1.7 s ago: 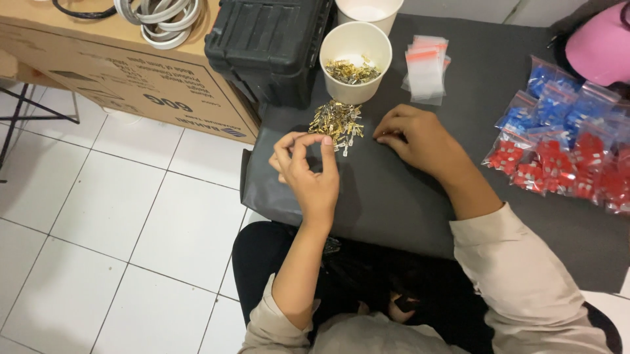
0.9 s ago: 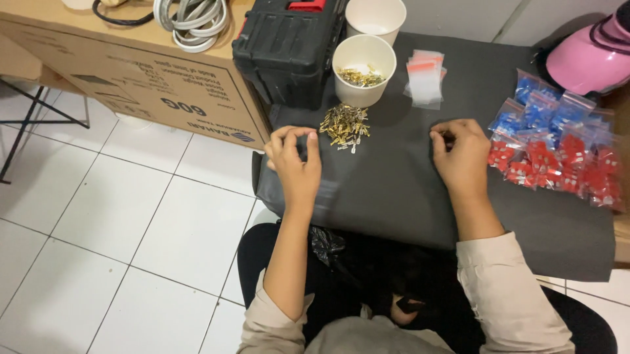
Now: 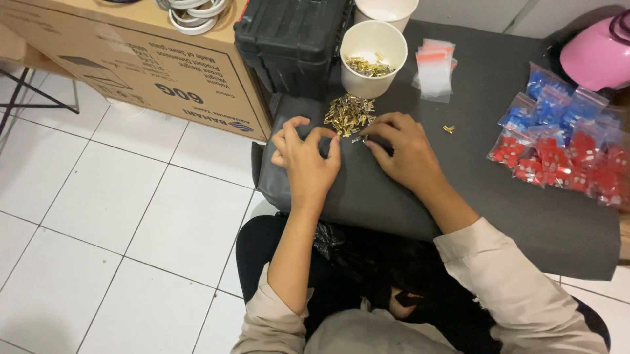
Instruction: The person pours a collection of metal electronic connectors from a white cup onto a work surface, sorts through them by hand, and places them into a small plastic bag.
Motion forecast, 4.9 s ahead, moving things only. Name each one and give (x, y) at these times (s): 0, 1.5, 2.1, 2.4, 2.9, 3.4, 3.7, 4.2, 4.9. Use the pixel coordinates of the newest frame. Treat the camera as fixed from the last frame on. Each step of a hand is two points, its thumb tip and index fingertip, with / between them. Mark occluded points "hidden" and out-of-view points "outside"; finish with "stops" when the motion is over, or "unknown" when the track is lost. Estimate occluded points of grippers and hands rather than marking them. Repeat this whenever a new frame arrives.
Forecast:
left hand: (336, 141)/(331, 142) (326, 129)/(326, 138) (321, 129)/(326, 136) stops
right hand: (367, 143)/(364, 134) (370, 140)/(353, 133) (371, 141)/(354, 137) (364, 147)/(344, 137) (356, 175)/(346, 153) (437, 165)/(433, 145) (463, 153)/(458, 130) (466, 132)/(449, 121) (457, 128)/(456, 124)

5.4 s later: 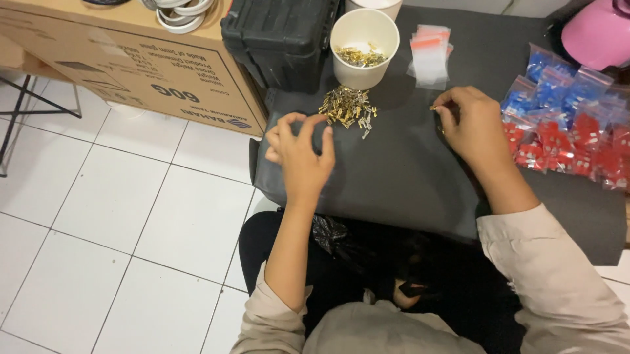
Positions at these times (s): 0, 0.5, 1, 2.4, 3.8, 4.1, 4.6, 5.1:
pile of gold and silver metal connectors: (348, 106) (350, 101) (342, 98) (331, 104) stops
small bunch of gold connectors: (443, 122) (439, 120) (439, 120) (439, 120) (439, 120) (439, 120) (429, 122) (430, 124)
left hand: (331, 130)/(325, 122) (358, 120)/(352, 119) (351, 117)/(345, 117) (414, 113)/(409, 117) (336, 123)/(330, 124) (335, 117)/(331, 128) (332, 116)/(326, 114) (312, 120)/(312, 109)
right hand: (440, 108)/(438, 105) (458, 107)/(459, 101) (442, 107)/(441, 102) (428, 111)/(430, 97) (364, 109)/(368, 108) (440, 119)/(442, 117) (443, 118)/(439, 113) (410, 124)/(412, 122)

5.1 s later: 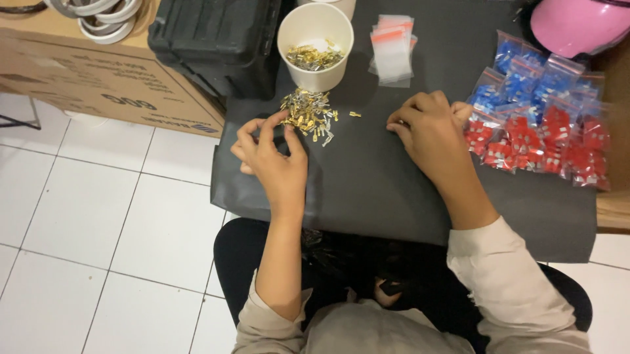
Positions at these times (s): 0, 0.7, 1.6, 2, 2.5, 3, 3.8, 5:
small bunch of gold connectors: (412, 128) (416, 129) (413, 126) (418, 126) (424, 126) (431, 126) stops
left hand: (288, 129)/(287, 119) (308, 135)/(304, 135) (329, 131)/(323, 128) (321, 129)/(316, 126) (270, 130)/(255, 113) (310, 130)/(306, 124) (338, 140)/(332, 142) (284, 136)/(277, 123)
right hand: (394, 125)/(395, 123) (339, 118)/(337, 112) (420, 113)/(414, 111) (403, 133)/(401, 114) (404, 126)/(398, 119) (335, 150)/(326, 139) (378, 148)/(362, 142) (422, 123)/(417, 118)

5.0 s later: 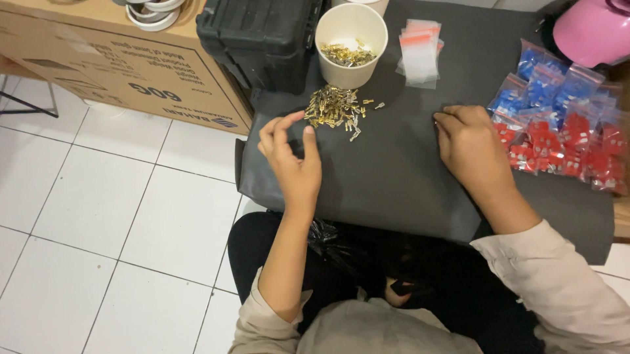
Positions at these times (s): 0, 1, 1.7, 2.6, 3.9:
left hand: (307, 129)/(303, 116) (335, 134)/(332, 108) (319, 130)/(326, 113) (312, 137)/(323, 124) (297, 137)/(310, 123)
right hand: (439, 124)/(435, 119) (372, 108)/(363, 101) (366, 113)/(342, 107) (365, 123)/(344, 124) (364, 123)/(345, 127)

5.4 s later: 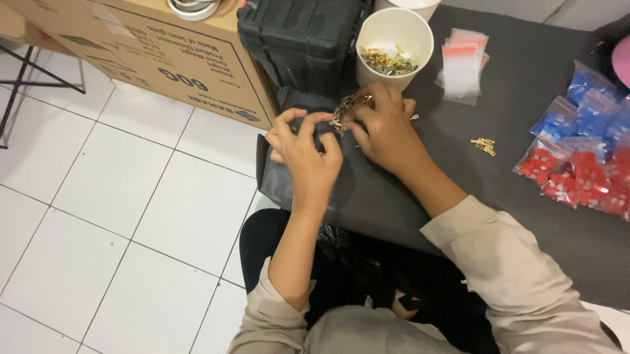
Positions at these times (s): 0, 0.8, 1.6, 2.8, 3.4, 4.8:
pile of gold and silver metal connectors: (346, 111) (367, 112) (367, 112) (370, 117) (378, 120) (372, 123)
left hand: (323, 138)/(331, 124) (338, 163)/(349, 145) (340, 158)/(349, 140) (334, 163)/(340, 140) (335, 164)/(343, 143) (390, 168)/(362, 127)
right hand: (348, 127)/(349, 121) (373, 150)/(362, 142) (473, 173)/(471, 163) (375, 154)/(367, 137) (424, 157)/(425, 151) (405, 143)/(390, 127)

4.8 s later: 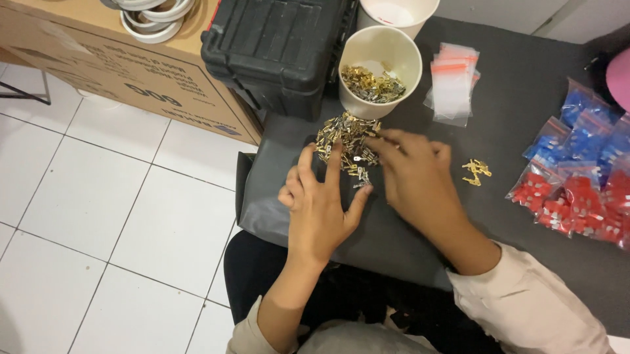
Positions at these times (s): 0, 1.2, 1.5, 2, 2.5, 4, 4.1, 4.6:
pile of gold and silver metal connectors: (348, 142) (358, 142) (355, 143) (357, 142) (357, 138) (363, 182) stops
small bunch of gold connectors: (476, 171) (476, 171) (476, 171) (476, 171) (476, 171) (463, 159) (457, 162) (465, 171)
left hand: (370, 189)/(339, 145) (377, 190)/(353, 143) (400, 194)/(387, 150) (376, 175)/(363, 145) (351, 172)/(371, 143) (358, 165)/(366, 144) (380, 157)/(388, 136) (420, 112)/(436, 97)
right hand: (385, 161)/(369, 144) (414, 147)/(385, 147) (418, 143)/(387, 143) (422, 134)/(394, 136) (412, 156)/(387, 146) (462, 189)/(455, 167) (474, 185)/(465, 164) (487, 167)/(478, 159)

